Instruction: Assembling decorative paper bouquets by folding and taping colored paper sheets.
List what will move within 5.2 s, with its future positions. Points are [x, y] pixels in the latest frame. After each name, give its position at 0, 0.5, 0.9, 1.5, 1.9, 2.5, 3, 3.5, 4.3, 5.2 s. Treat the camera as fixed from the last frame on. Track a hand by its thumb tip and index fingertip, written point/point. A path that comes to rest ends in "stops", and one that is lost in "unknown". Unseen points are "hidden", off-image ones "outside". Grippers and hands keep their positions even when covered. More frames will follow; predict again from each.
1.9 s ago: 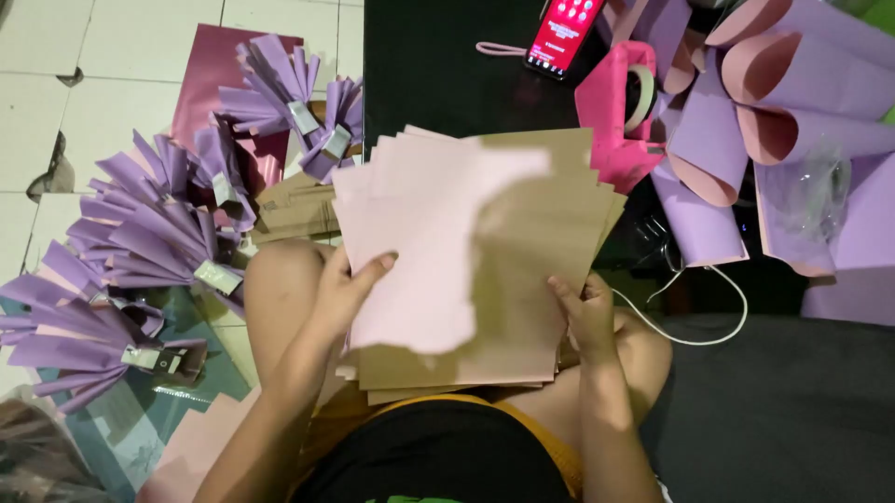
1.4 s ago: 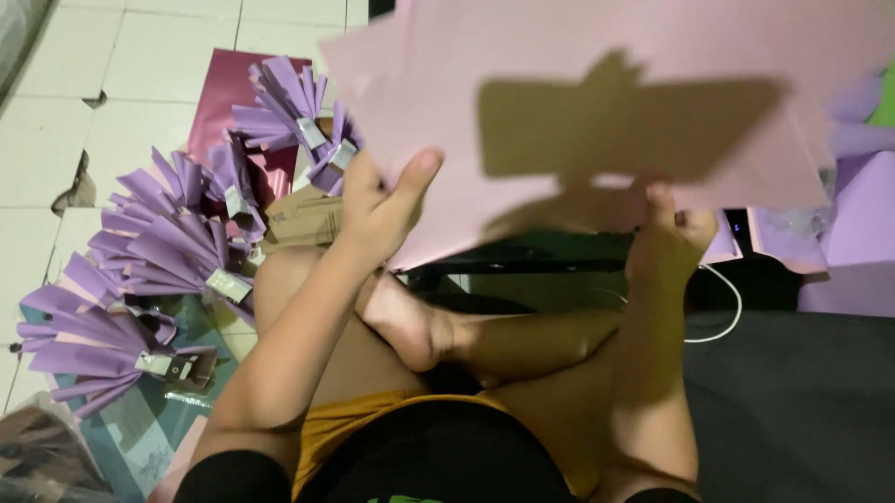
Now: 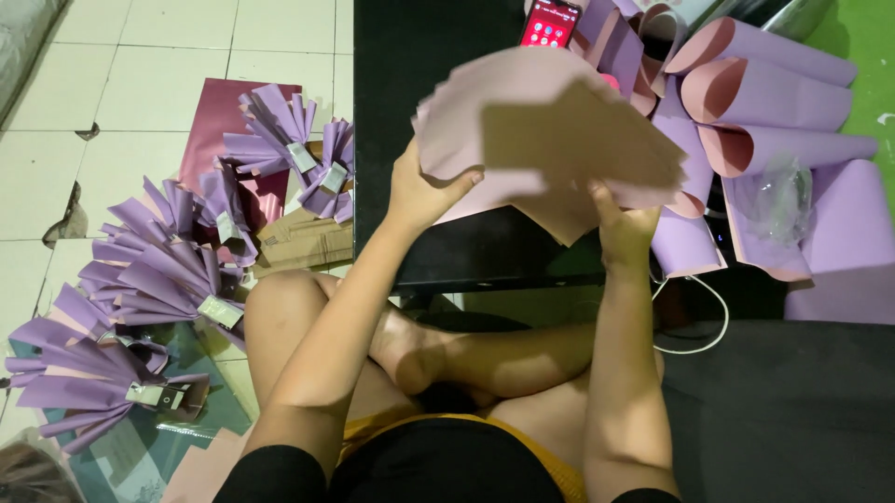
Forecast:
stack of pink paper sheets: [545, 140] [547, 172] [478, 212] [470, 232] [491, 249] [491, 249] [470, 246] [408, 194] stops
purple and pink paper sheet: hidden hidden hidden hidden hidden hidden hidden [462, 267] [462, 251] [493, 263]
left hand: [481, 178]/[444, 132] [464, 197]/[443, 181] [419, 240]/[393, 223] [409, 233]/[373, 211] outside/[474, 442] outside/[496, 472] [433, 347]/[425, 312] [365, 292]/[351, 265] [383, 259]/[367, 226] [458, 284]/[461, 240]
right hand: [586, 186]/[632, 156] [608, 197]/[611, 203] [540, 211]/[555, 209] [596, 275]/[600, 259] [608, 308]/[608, 299] [561, 316]/[563, 309] [560, 330]/[547, 322] [549, 342]/[542, 331] [548, 336]/[540, 335] [526, 298]/[551, 251]

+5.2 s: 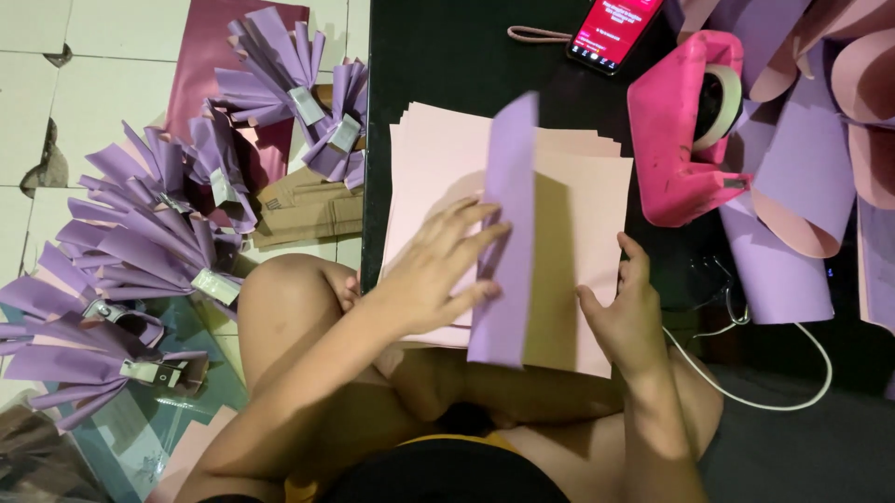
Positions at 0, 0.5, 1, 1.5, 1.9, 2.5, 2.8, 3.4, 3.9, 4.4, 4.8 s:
stack of pink paper sheets: [454, 175] [454, 175] [454, 175] [454, 175] [454, 175] [454, 175] [454, 175] [517, 248] [582, 182] stops
purple and pink paper sheet: [545, 251] [535, 252] [514, 243] [512, 237] [508, 229] [498, 213] [498, 217] [512, 255] [515, 235] [513, 233] [526, 242]
left hand: [499, 284]/[508, 225] [501, 300]/[510, 249] [490, 301]/[499, 239] [469, 285]/[475, 219] [458, 279]/[459, 189] [394, 329]/[389, 297] [439, 373]/[446, 354] [416, 257]/[409, 233] [430, 227]/[414, 206] [414, 227]/[410, 211] [472, 248]/[477, 230]
right hand: [581, 291]/[622, 237] [578, 290]/[624, 236] [522, 277]/[528, 223] [635, 235]/[634, 211] [509, 307]/[510, 271] [503, 324]/[502, 299] [514, 318]/[507, 300] [565, 306]/[576, 295] [590, 304]/[627, 286] [580, 303]/[610, 300] [586, 308]/[614, 292]

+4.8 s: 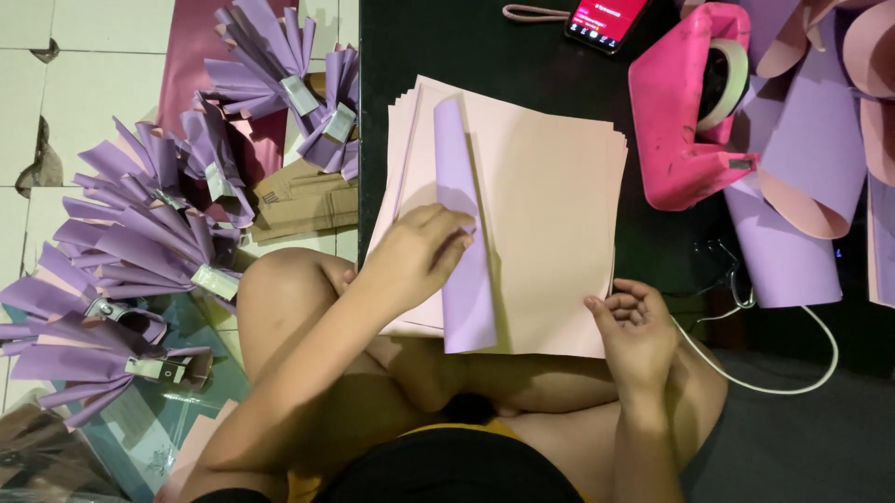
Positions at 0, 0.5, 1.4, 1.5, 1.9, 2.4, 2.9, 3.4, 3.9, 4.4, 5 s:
purple and pink paper sheet: [524, 235] [539, 238] [505, 242] [504, 241] [504, 243] [499, 242] stops
left hand: [467, 243]/[471, 225] [488, 262]/[491, 222] [484, 267]/[486, 204] [483, 267]/[485, 204] [485, 268]/[485, 206] [484, 266]/[487, 206] [486, 265]/[488, 205] [485, 267]/[488, 205] [484, 235]/[484, 201] [488, 235]/[484, 173] [493, 237]/[482, 179]
right hand: [588, 301]/[616, 284] [617, 295]/[626, 288] [528, 299]/[531, 285] [510, 297]/[512, 281] [510, 278]/[534, 208] [500, 291]/[504, 216] stops

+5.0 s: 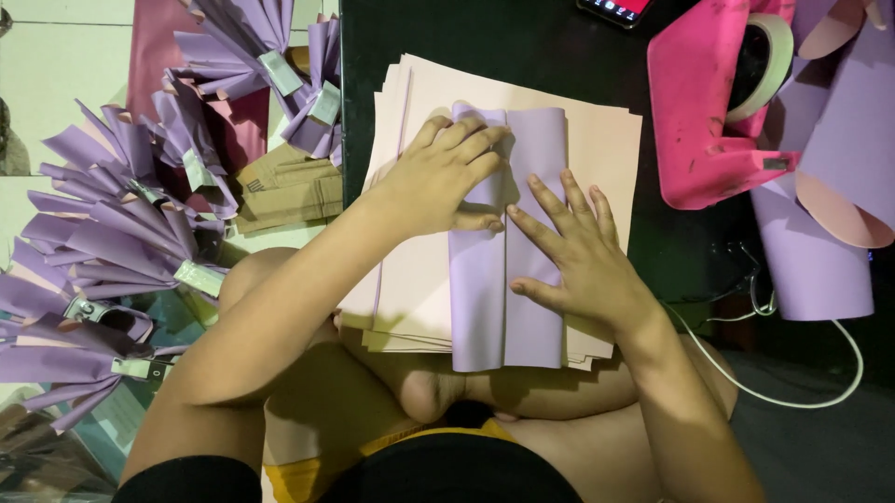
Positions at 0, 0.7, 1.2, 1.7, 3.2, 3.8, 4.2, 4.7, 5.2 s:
purple and pink paper sheet: [506, 238] [508, 239] [512, 237] [513, 238] [519, 232] stops
piece of clear tape: hidden hidden hidden [778, 127] [723, 201] [635, 184] [536, 160] [525, 157] [523, 159]
left hand: [503, 230]/[492, 165] [498, 227]/[507, 161] [500, 228]/[504, 161] [496, 228]/[500, 163] [501, 224]/[505, 160] [505, 220]/[509, 154] [501, 220]/[513, 150] [503, 220]/[507, 143] [498, 209]/[517, 130]
right hand: [507, 292]/[511, 211] [513, 293]/[515, 212] [518, 292]/[520, 211] [805, 131]/[810, 132] [746, 200]/[738, 201] [644, 185]/[641, 178] [551, 149]/[572, 125] [541, 157]/[564, 141] [530, 154]/[556, 145]

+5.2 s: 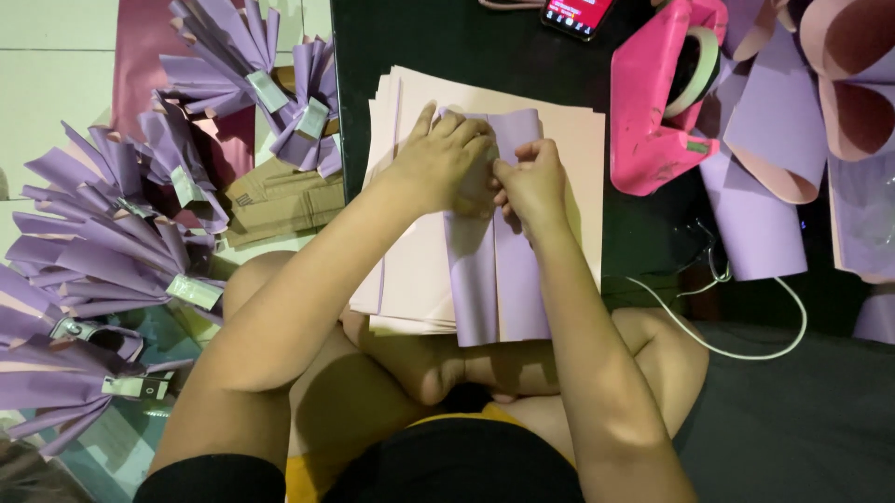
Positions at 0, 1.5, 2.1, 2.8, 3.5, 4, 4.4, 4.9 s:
purple and pink paper sheet: [495, 228] [465, 245] [155, 334] [374, 229] outside outside outside outside
left hand: [474, 214]/[487, 142] [465, 250]/[412, 181] [144, 383]/[110, 348] [360, 331]/[322, 290] [420, 356]/[419, 318] [419, 365]/[423, 338] [430, 366]/[436, 346] [435, 372]/[443, 353]
right hand: [500, 163]/[522, 154] [480, 324]/[494, 279] [607, 284]/[622, 267] [538, 376]/[562, 294] outside outside [894, 227]/outside outside

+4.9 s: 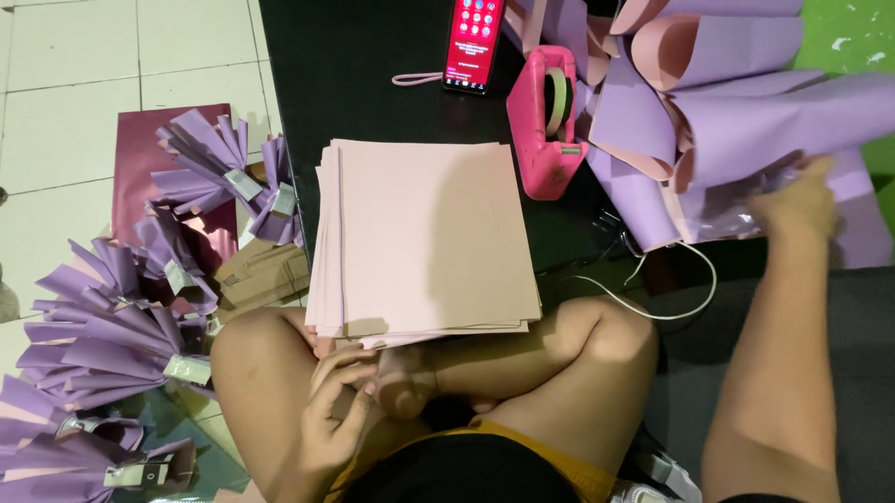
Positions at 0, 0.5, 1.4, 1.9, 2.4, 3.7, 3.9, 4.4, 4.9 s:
purple and pink paper sheet: [434, 238] [434, 238] [424, 239] [413, 237] [396, 233] [396, 227] [394, 228] stops
left hand: [375, 390]/[380, 371] [353, 389]/[360, 367] [353, 309]/[338, 295] [361, 321]/[330, 274] [384, 292]/[383, 249] [410, 290]/[407, 238] [409, 291]/[406, 240] [409, 263]/[401, 242] [408, 271]/[401, 212]
right hand: [755, 201]/[804, 170] [821, 329]/[816, 309] [527, 300]/[540, 300] [530, 306]/[536, 301] [477, 311]/[468, 298] [430, 298]/[418, 246] stops

